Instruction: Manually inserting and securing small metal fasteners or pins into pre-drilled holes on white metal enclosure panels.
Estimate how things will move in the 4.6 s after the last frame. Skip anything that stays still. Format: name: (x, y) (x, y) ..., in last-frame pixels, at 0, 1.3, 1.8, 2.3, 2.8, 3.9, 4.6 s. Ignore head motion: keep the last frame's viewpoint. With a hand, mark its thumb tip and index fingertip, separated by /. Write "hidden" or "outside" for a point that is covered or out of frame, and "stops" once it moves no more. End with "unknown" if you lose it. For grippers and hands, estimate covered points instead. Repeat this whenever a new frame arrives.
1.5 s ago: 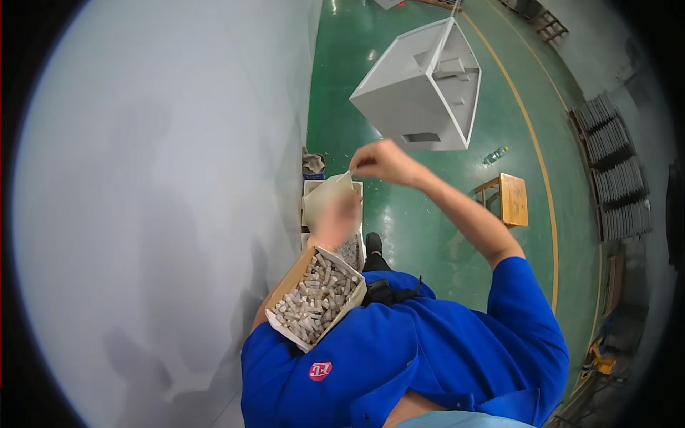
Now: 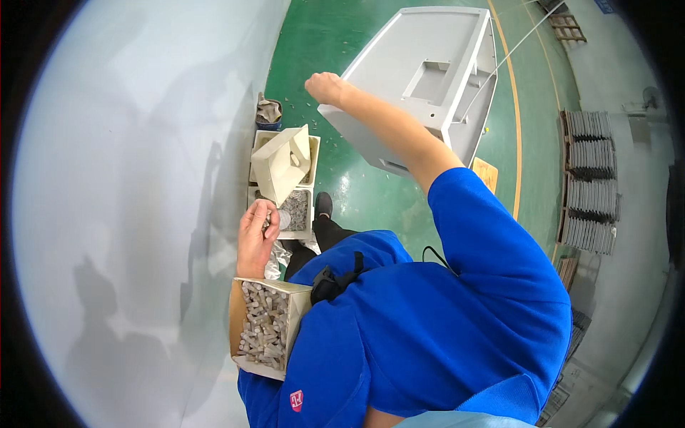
cardboard box of small pins: (268, 326) (273, 310) (276, 304) (282, 292) (284, 282) (280, 294) (282, 293)
white metal enclosure: (420, 91) (431, 118) (438, 129) (453, 135) (459, 143) (438, 130) (444, 156)
handful of small gray pins: (267, 221) (312, 222) (314, 220) (320, 224) (324, 214) (312, 204) (312, 207)
left hand: (263, 202)/(273, 208) (317, 211)/(328, 208) (322, 210)/(332, 206) (330, 211)/(342, 206) (332, 205)/(347, 189) (314, 196)/(322, 189) (318, 198)/(325, 192)
right hand: (318, 93)/(317, 93) (416, 143)/(412, 140) (463, 151)/(452, 147) (470, 190)/(468, 186) (390, 205)/(388, 186) (491, 30)/(488, 28) (522, 63)/(518, 62)

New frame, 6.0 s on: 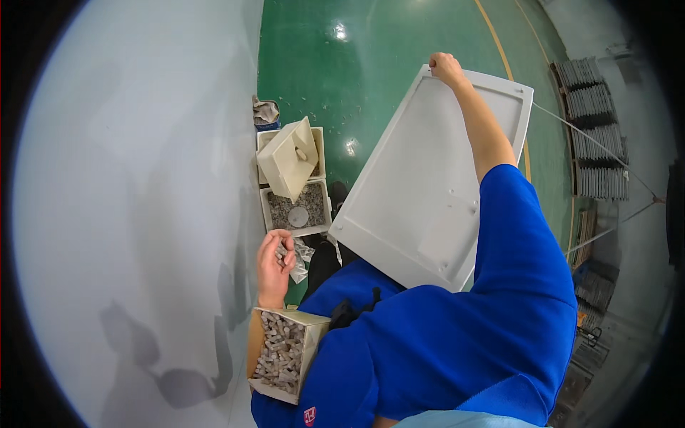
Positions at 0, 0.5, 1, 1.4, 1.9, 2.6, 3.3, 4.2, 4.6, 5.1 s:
cardboard box of small pins: (284, 352) (282, 355) (282, 354) (282, 354) (281, 339) (259, 314) (261, 294) (248, 296) (241, 299) (218, 319)
white metal enclosure: (428, 182) (429, 189) (431, 206) (434, 227) (434, 227) (416, 306) outside stops
white metal enclosure: outside outside outside outside outside outside outside outside outside (425, 48)
handful of small gray pins: (281, 251) (282, 255) (293, 255) hidden hidden (331, 291) (332, 270) (303, 245) (300, 248) (255, 261)
left hand: (275, 237)/(287, 235) (280, 240)/(290, 240) (292, 239)/(301, 240) (298, 237)/(309, 231) (365, 264)/(375, 262) (341, 291)/(352, 291) (349, 267)/(354, 270) (321, 232)/(321, 247) (313, 234)/(314, 249) (265, 251)/(272, 251)
right hand: (434, 67)/(430, 65) (425, 67)/(422, 66) (437, 84)/(438, 85) (361, 170)/(370, 160) (377, 270)/(381, 258) (338, 298)/(337, 292) (326, 270)/(325, 264) (328, 252)/(325, 241) (329, 233)/(324, 223) (483, 82)/(487, 76)

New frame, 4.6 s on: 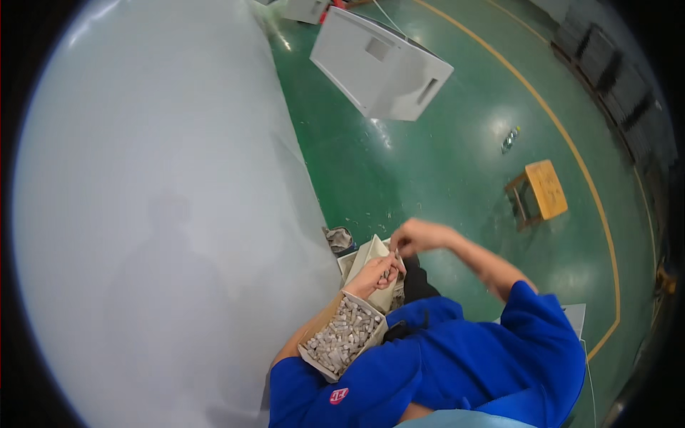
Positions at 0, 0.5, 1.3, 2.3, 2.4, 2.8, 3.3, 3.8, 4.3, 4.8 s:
cardboard box of small pins: (342, 335) (320, 359) (316, 353) (359, 388) outside hidden outside (390, 416) (402, 420) (404, 418)
white metal enclosure: (379, 64) (393, 101) (395, 101) (503, 213) (503, 213) outside (584, 339) (540, 314) (551, 309) (589, 324)
handful of small gray pins: (386, 274) (353, 301) hidden (433, 310) (474, 356) hidden (559, 384) (497, 349) (513, 351) (523, 345)
left hand: (391, 255)/(400, 273) (360, 290)/(367, 290) (357, 260)/(364, 259) (445, 290)/(455, 290) (489, 347)/(496, 340) unknown
right hand: (404, 251)/(398, 245) (429, 86)/(428, 80) (448, 105)/(446, 100) (464, 300)/(462, 295) (526, 337)/(527, 333) outside (552, 421)/(554, 422) (534, 406)/(537, 407) (554, 394)/(557, 397) (539, 350)/(536, 341)

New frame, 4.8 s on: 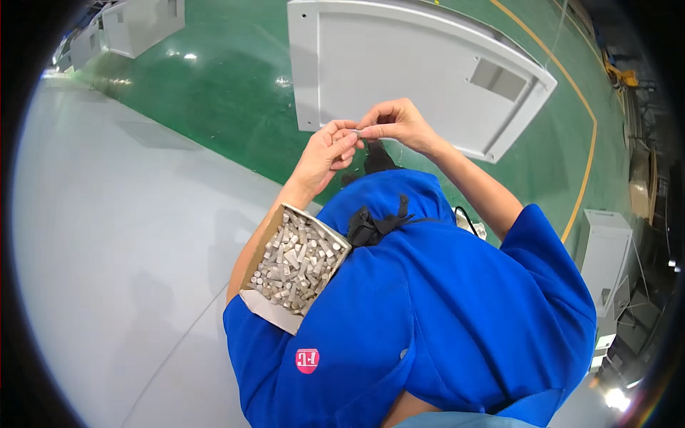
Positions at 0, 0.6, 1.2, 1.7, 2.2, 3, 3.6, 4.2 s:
cardboard box of small pins: (294, 266) (311, 263) (315, 262) (318, 262) (322, 261) (327, 254) (324, 248) (296, 242)
white metal enclosure: (412, 75) (403, 119) (420, 114) (420, 114) (461, 98) (489, 113) (560, 98) hidden
handful of small gray pins: (349, 139) (343, 139) (339, 134) (328, 130) (325, 134) hidden hidden hidden
left hand: (350, 131)/(356, 125) (351, 135)/(358, 129) (335, 128)/(342, 110) (317, 121)/(322, 102) (318, 121)/(319, 104) (327, 123)/(330, 109) (295, 125)/(294, 107) (250, 115)/(255, 102)
right hand: (365, 132)/(358, 127) (317, 41)/(313, 41) (327, 75)/(324, 65) (330, 114)/(327, 109) (360, 74)/(355, 72) (411, 95)/(408, 90) (306, 132)/(297, 124) outside

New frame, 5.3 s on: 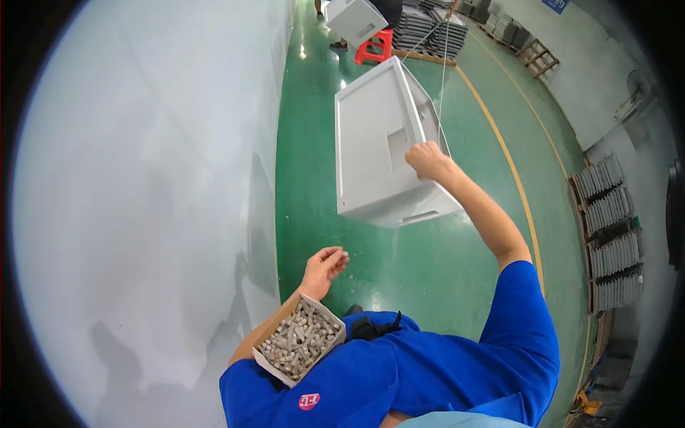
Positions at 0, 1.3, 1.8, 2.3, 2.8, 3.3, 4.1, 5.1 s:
cardboard box of small pins: (299, 339) (309, 347) (309, 341) (298, 344) (289, 305) (283, 284) (292, 275) (282, 288)
white metal enclosure: (391, 144) (403, 159) (403, 159) (403, 159) (403, 159) (403, 159) (403, 159) (429, 239)
handful of small gray pins: hidden hidden hidden hidden hidden hidden (334, 199) (352, 232)
left hand: (337, 251)/(341, 249) (322, 250)/(329, 249) (324, 251)/(331, 249) (337, 239)/(341, 235) (352, 206)/(358, 203) (357, 202)/(362, 200) (333, 189)/(346, 191) (356, 217)/(365, 222)
right hand: (417, 173)/(415, 165) (365, 241)/(364, 241) (364, 246)/(363, 242) (314, 330)/(298, 302) (306, 291)/(293, 270) (294, 269)/(287, 257) (334, 206)/(334, 201) (452, 145)/(453, 144)

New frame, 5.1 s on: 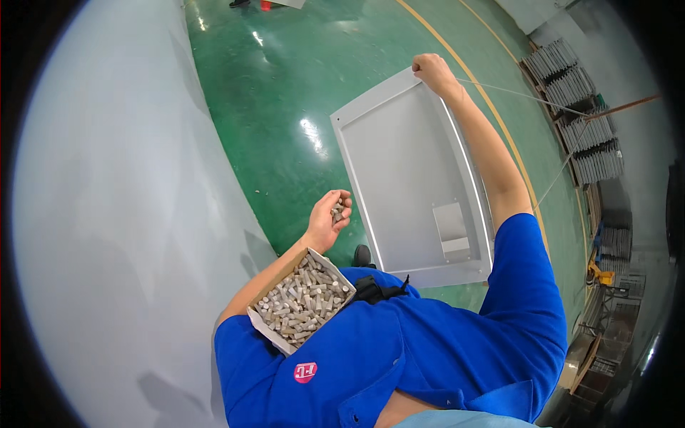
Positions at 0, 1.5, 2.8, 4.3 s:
cardboard box of small pins: (301, 301) (304, 306) (301, 312) (299, 265)
white metal enclosure: (412, 182) (434, 214) (438, 221) (498, 300)
handful of small gray pins: (338, 211) (356, 227) (350, 238) (380, 201)
left hand: (337, 193)/(347, 194) (357, 205)/(367, 219) (354, 219)/(363, 228) (395, 165)/(390, 193)
right hand: (420, 72)/(420, 70) (357, 209)/(357, 213) (388, 140)/(388, 143) (396, 207)/(400, 201)

